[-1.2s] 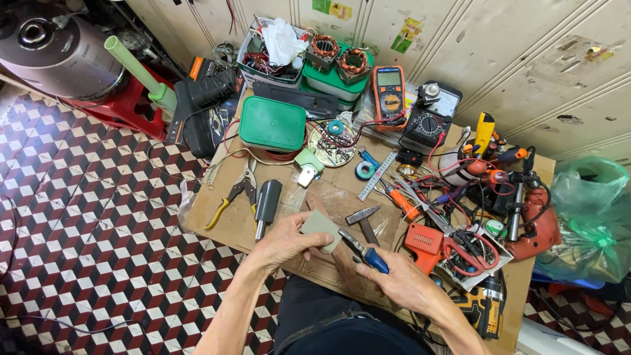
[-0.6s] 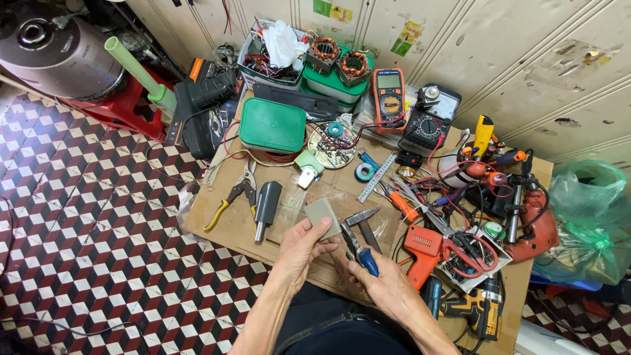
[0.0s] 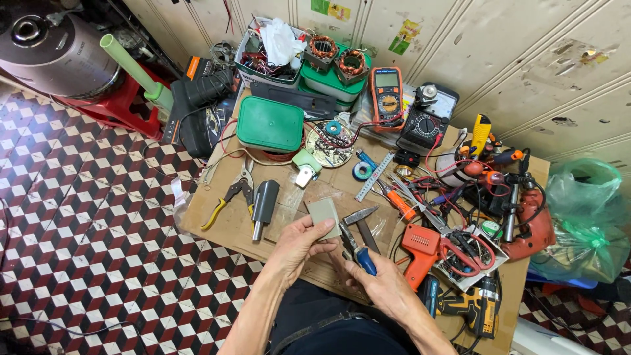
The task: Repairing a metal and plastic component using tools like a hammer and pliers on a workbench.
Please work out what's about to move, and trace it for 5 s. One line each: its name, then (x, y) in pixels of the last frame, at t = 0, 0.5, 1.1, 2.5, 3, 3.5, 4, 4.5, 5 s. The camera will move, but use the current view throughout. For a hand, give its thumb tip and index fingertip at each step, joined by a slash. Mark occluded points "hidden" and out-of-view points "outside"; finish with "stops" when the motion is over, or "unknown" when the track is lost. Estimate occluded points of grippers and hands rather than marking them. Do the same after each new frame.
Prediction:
gray square plastic component: (324, 218) (329, 216) (338, 223) (333, 223) (334, 222) (338, 226) (341, 231) (336, 229) (330, 229)
blue-handled pliers: (360, 254) (362, 257) (362, 266) (361, 254) (360, 255) (363, 261) (364, 268) (362, 265) (359, 258)
left hand: (328, 222)/(334, 221) (331, 218)/(339, 220) (335, 222)/(350, 226) (333, 220)/(341, 220) (335, 219)/(342, 221) (334, 220)/(349, 223) (334, 225)/(350, 225) (333, 222)/(347, 221) (331, 217)/(339, 223)
right hand: (347, 264)/(348, 268) (347, 264)/(358, 276) (346, 268)/(357, 283) (349, 262)/(355, 262) (351, 263)/(357, 266) (348, 264)/(359, 271) stops

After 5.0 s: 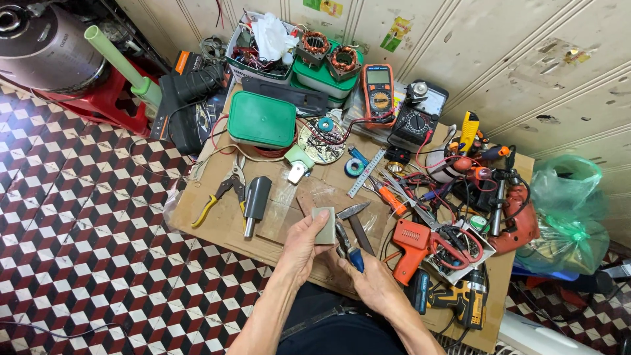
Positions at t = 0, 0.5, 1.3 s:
right hand: (341, 261)/(352, 267) (339, 258)/(344, 261) (339, 258)/(345, 255)

